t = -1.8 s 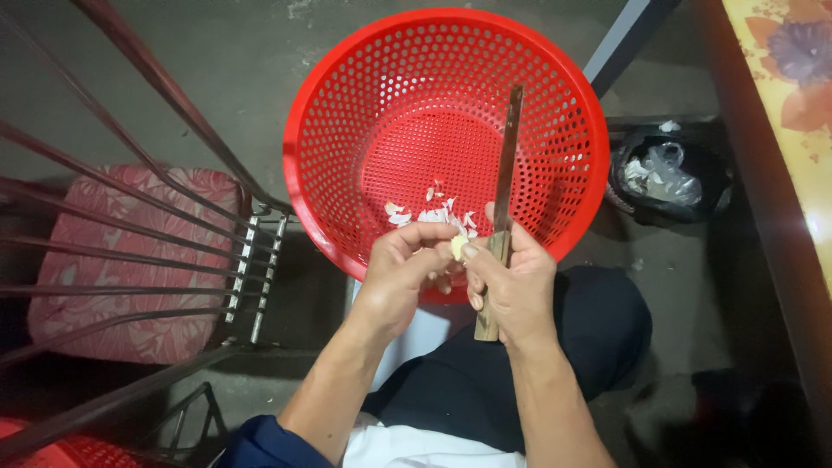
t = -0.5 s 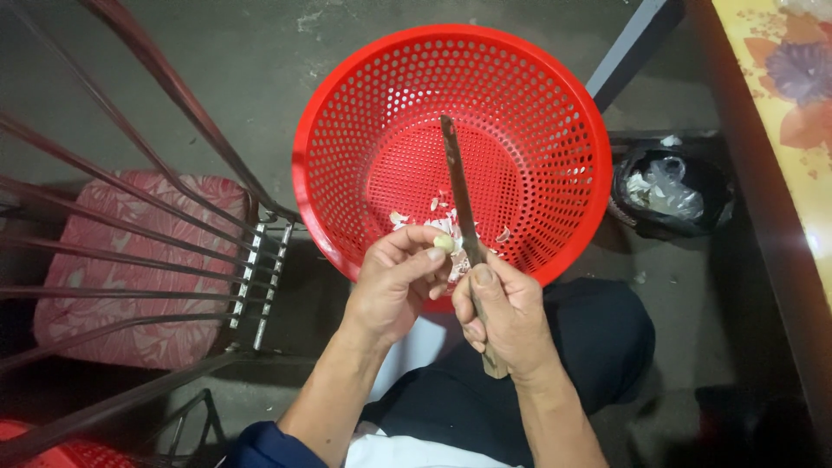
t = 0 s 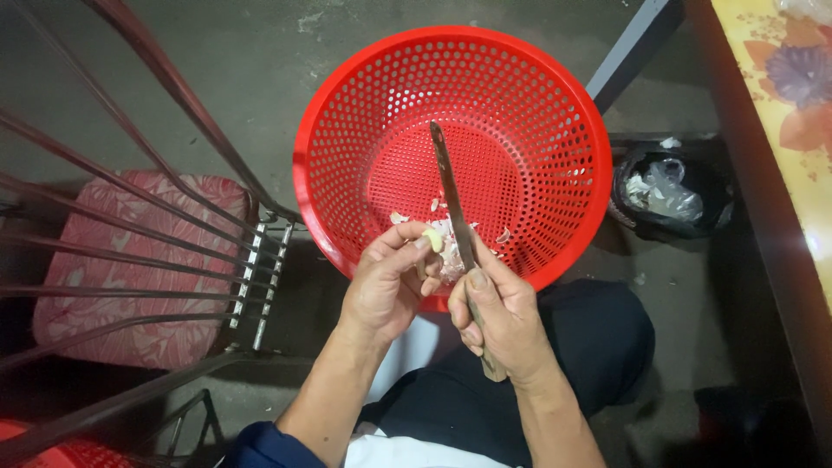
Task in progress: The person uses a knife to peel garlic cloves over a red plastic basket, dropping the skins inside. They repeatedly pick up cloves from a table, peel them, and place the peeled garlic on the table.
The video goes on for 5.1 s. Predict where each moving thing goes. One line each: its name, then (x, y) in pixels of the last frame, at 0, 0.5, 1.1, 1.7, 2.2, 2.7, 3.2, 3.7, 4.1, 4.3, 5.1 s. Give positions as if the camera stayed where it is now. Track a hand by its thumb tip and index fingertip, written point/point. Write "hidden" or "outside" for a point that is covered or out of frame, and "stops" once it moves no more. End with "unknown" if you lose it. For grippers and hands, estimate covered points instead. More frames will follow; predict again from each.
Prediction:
wooden-handled knife: (467, 251) (469, 243) (502, 242) (524, 247) (501, 242) (461, 254) (471, 250) (471, 252) (466, 255) (462, 257) (473, 253)
garlic clove: hidden hidden hidden (781, 327) (434, 231) (446, 243) (451, 247) (441, 239) (447, 243) (447, 247) (455, 250)
left hand: (429, 241)/(431, 227) (425, 237)/(437, 233) outside (819, 369)/outside (442, 235)/(433, 215) (451, 244)/(449, 233) (459, 253)/(456, 241) (446, 247)/(441, 230) (449, 249)/(450, 236) (449, 251)/(454, 242) (455, 254)/(457, 244)
right hand: (474, 271)/(464, 228) (477, 257)/(455, 259) (505, 268)/(490, 237) (535, 315)/(519, 285) (499, 253)/(473, 257) (467, 272)/(456, 233) (473, 270)/(451, 256) (473, 266)/(459, 238) (465, 267)/(452, 237) (460, 270)/(451, 237) (474, 262)/(451, 279)

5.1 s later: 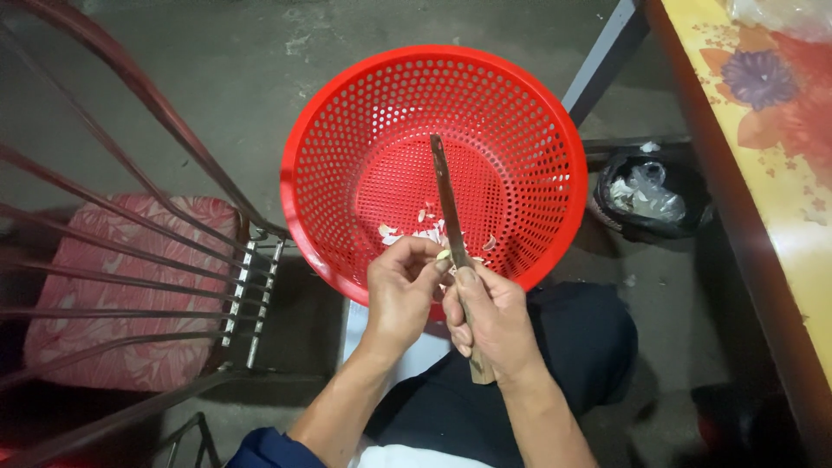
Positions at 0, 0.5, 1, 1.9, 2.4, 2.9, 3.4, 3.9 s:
wooden-handled knife: (460, 257) (457, 260) (440, 268) (460, 260) (446, 264) (446, 266) (451, 263) (459, 262)
garlic clove: (443, 256) (433, 251) (430, 258) (424, 245) (429, 250) (429, 249) (427, 257) (422, 262)
left hand: (443, 260)/(445, 250) (436, 256)/(436, 241) (432, 257)/(436, 253) (427, 251)/(427, 235) (428, 249)/(429, 253) (431, 249)/(434, 252) (426, 259)/(431, 251) (417, 260)/(426, 248)
right hand: (462, 267)/(440, 285) (459, 273)/(452, 238) (443, 285)/(431, 244) (462, 273)/(455, 241) (453, 279)/(429, 249) (447, 283)/(431, 245) (455, 278)/(431, 274) (462, 274)/(458, 238)

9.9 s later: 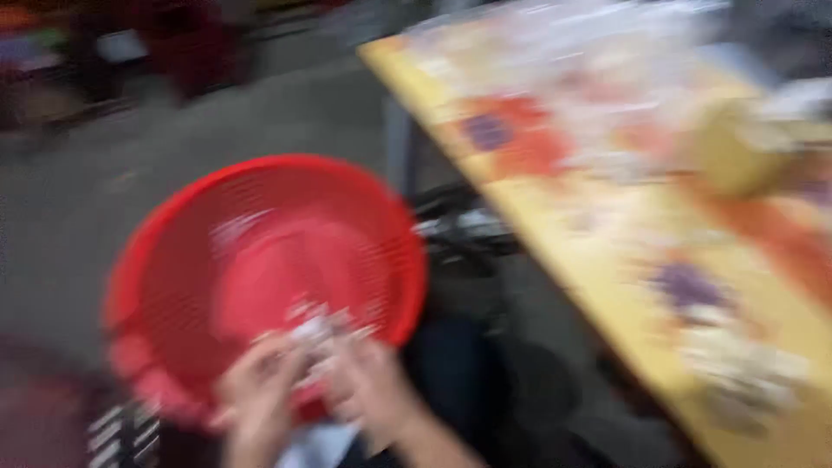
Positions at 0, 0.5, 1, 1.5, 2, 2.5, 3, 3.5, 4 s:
wooden-handled knife: (341, 351) (326, 345) (310, 357) (308, 354) (327, 344) (320, 348) stops
garlic clove: hidden (312, 346) (293, 348) (296, 348) (283, 351) (289, 347) (288, 351) (293, 350) (301, 351)
left hand: (307, 350)/(306, 342) (315, 343)/(314, 339) (296, 353)/(293, 346) (296, 354)/(293, 352) (290, 354)/(280, 343) (289, 349)/(280, 343) (291, 354)/(295, 334) (297, 347)/(301, 331) (297, 352)/(310, 338)
right hand: (336, 339)/(317, 359) (327, 346)/(327, 383) (313, 371)/(297, 335) (308, 367)/(294, 335) (322, 355)/(329, 307) (320, 360)/(303, 364) (321, 363)/(316, 321) (316, 366)/(301, 329) (321, 359)/(312, 320)

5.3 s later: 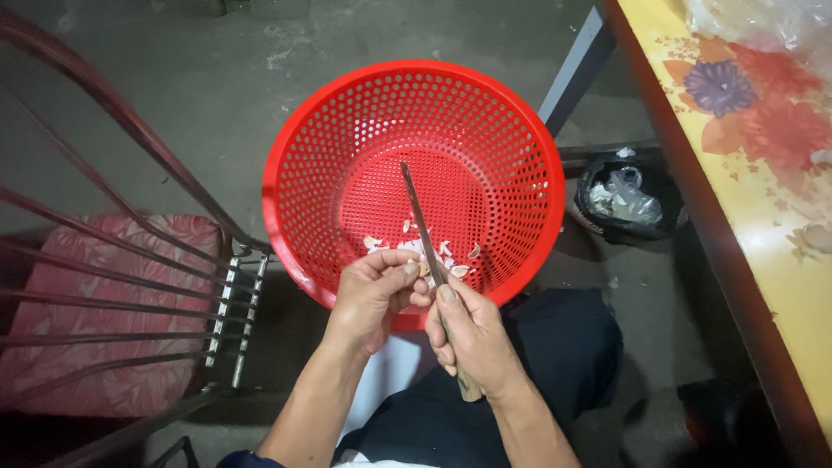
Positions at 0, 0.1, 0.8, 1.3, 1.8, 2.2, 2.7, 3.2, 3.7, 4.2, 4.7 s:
garlic clove: (420, 268) (418, 267) (417, 264) (420, 267) (418, 271) (401, 275) (408, 270) (416, 276) (418, 277) (404, 266) (406, 275)
left hand: (418, 268)/(420, 258) (415, 263)/(420, 254) (413, 256)/(423, 249) (419, 261)/(432, 255) (423, 273)/(431, 261) (405, 281)/(412, 270) (412, 272)/(406, 261) (416, 279)/(415, 274) (421, 277)/(418, 273) (412, 273)/(411, 253) (409, 278)/(414, 263)
right hand: (438, 289)/(413, 268) (437, 291)/(412, 265) (425, 297)/(416, 252) (439, 292)/(427, 308) (434, 295)/(417, 262) (441, 292)/(451, 243) (425, 300)/(408, 260) (427, 301)/(419, 258) (430, 293)/(419, 259) (444, 287)/(450, 250) (433, 300)/(422, 258)

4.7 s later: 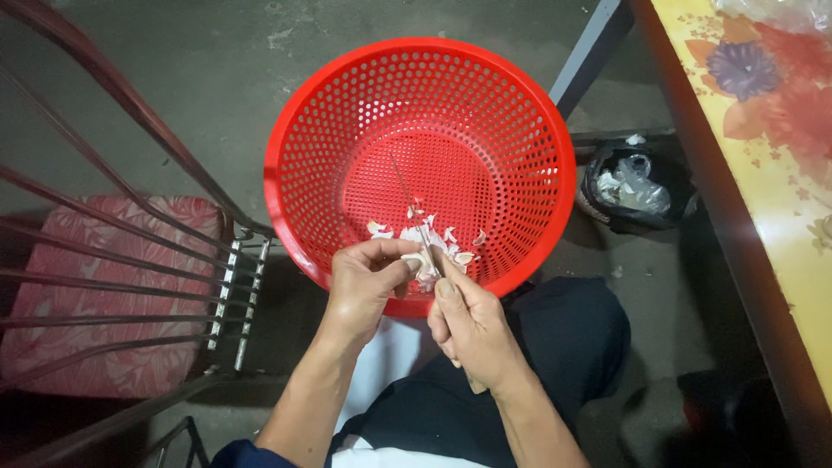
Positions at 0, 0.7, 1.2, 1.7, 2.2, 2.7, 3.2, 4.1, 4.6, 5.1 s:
wooden-handled knife: (435, 269) (437, 270) (444, 264) (456, 262) (453, 265) (436, 272) (446, 267) (437, 270) (451, 264) (437, 270)
right hand: (440, 285)/(429, 243) (433, 287)/(422, 249) (450, 271)/(441, 323) (456, 264)/(446, 308) (449, 273)/(441, 242) (438, 287)/(428, 243) (443, 281)/(429, 241) (437, 290)/(425, 247) (447, 278)/(440, 244) (437, 292)/(427, 245)

